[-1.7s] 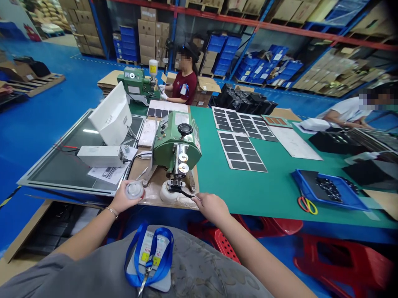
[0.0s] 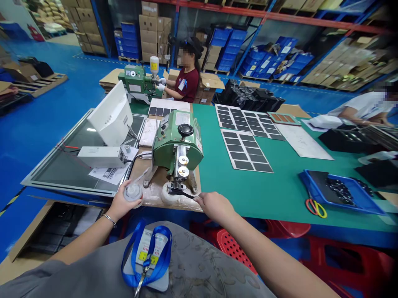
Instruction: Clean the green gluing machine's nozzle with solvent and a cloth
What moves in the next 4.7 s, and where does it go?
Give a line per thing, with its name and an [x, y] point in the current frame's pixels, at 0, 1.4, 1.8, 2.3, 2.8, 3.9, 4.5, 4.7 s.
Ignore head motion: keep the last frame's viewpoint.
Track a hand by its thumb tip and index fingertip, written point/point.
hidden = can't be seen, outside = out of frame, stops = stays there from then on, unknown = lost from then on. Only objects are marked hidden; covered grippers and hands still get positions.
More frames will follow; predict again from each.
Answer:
translucent plastic squeeze bottle: [132, 192] [127, 186] stops
black cleaning brush: [187, 195] [181, 199] [214, 211] [215, 199] [225, 194] [203, 196] stops
white cloth: hidden hidden hidden [201, 212] [185, 218] [179, 212] [176, 216] [168, 214]
left hand: [139, 199]/[130, 180] [134, 190]/[118, 180] [147, 212]/[146, 209] [205, 222]/[201, 209] [187, 225]/[183, 222] [174, 205]/[172, 209] [170, 199]/[169, 205] [167, 200]/[167, 207]
right hand: [193, 196]/[198, 202] [187, 200]/[192, 203] [221, 217]/[220, 224] [211, 200]/[204, 202] [222, 193]/[215, 194] [195, 197]/[191, 191] [179, 217]/[178, 221] [173, 223]/[171, 218]

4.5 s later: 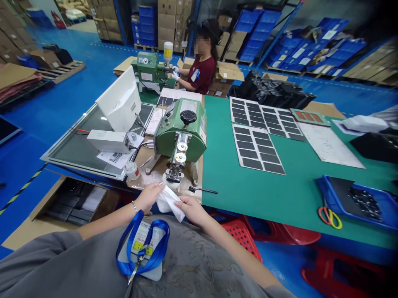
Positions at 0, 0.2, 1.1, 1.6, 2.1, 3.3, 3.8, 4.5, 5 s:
translucent plastic squeeze bottle: [132, 171] [132, 171] [132, 171] [132, 171] [131, 167] [138, 194] [140, 193] [135, 187] [124, 183]
white cloth: [171, 201] [164, 198] [153, 195] [157, 194] [169, 191] [174, 192] [177, 193] [165, 190] [166, 187]
left hand: [167, 184]/[166, 191] [163, 184]/[163, 192] [151, 192]/[147, 187] [152, 196]/[152, 197] [138, 172]/[130, 163] [137, 205]/[142, 188] [138, 204]/[143, 186] [137, 197]/[139, 180] [127, 193]/[129, 178]
right hand: [174, 202]/[173, 206] [167, 207]/[167, 202] [153, 197]/[156, 189] [153, 189]/[153, 188] [167, 189]/[168, 190] [172, 190]/[173, 188] [178, 192]/[178, 189] [169, 190]/[169, 188] unknown

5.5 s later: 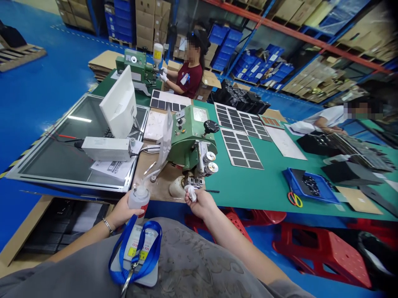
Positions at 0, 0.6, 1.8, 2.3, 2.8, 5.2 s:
translucent plastic squeeze bottle: [139, 199] [140, 200] [142, 200] [141, 182] stops
white cloth: [191, 194] [182, 183] [198, 188] [198, 188] [219, 201] [176, 213]
left hand: [143, 209]/[140, 191] [145, 211]/[143, 190] [147, 205]/[143, 191] [149, 185]/[138, 175] [173, 202]/[168, 202] [179, 196]/[174, 197]
right hand: [188, 187]/[188, 186] [182, 189]/[180, 186] [203, 195]/[196, 188] [203, 196]/[194, 188] [219, 199]/[213, 196] [204, 208]/[200, 204]

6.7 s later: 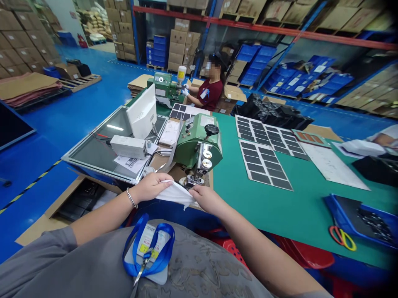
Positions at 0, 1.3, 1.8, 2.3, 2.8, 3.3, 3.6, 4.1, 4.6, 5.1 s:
black cleaning brush: [188, 189] hidden hidden hidden [195, 201] [191, 208] [186, 204] [193, 212] [188, 203] [190, 214]
white cloth: [175, 194] [182, 194] [182, 195] [182, 202] [182, 195] [180, 194] [175, 194] [178, 208] [185, 182] [185, 190]
left hand: [172, 181]/[174, 184] [173, 193]/[180, 178] [174, 202]/[179, 182] [183, 210]/[189, 190] [186, 197]/[183, 200] [176, 190]/[175, 201] [176, 198]/[173, 202] [178, 203]/[172, 204] [187, 185]/[188, 188] [187, 197]/[188, 199]
right hand: [189, 191]/[191, 197] [195, 200]/[194, 205] [194, 203]/[199, 215] [192, 207]/[196, 205] [193, 200]/[192, 201] [187, 209]/[189, 209] [185, 206]/[186, 212] [190, 208]/[191, 223] [189, 195]/[186, 203] [188, 202]/[191, 187]

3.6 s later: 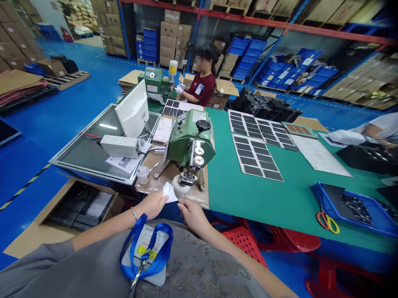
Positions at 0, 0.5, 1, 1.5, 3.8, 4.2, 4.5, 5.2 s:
translucent plastic squeeze bottle: [143, 175] [143, 175] [143, 175] [143, 175] [143, 173] [151, 185] stops
black cleaning brush: [180, 202] [187, 209] [181, 201] [183, 212] [203, 195] [201, 193] [199, 192] [204, 195]
white cloth: [169, 193] [171, 206] [177, 180] [178, 188] [193, 188] [191, 187] stops
left hand: [169, 197]/[167, 200] [171, 201]/[165, 203] [179, 183]/[181, 186] [180, 195]/[182, 196] [150, 177]/[142, 170] [152, 194]/[153, 177] stops
right hand: [179, 204]/[180, 210] [183, 206]/[185, 221] [182, 193]/[179, 201] [181, 200]/[184, 185] [196, 194]/[199, 193] [194, 192]/[197, 191] stops

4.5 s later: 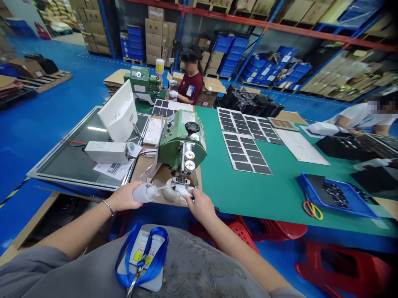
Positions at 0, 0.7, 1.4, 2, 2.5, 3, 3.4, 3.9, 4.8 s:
black cleaning brush: [192, 196] [197, 198] [197, 194] [196, 191] [204, 196] [202, 197] [198, 193] [204, 194] [198, 192]
right hand: [185, 195]/[189, 194] [186, 195]/[189, 193] [185, 189]/[189, 190] [183, 186]/[188, 187] [186, 189]/[191, 190] [185, 191]/[190, 192] [183, 189]/[188, 190] stops

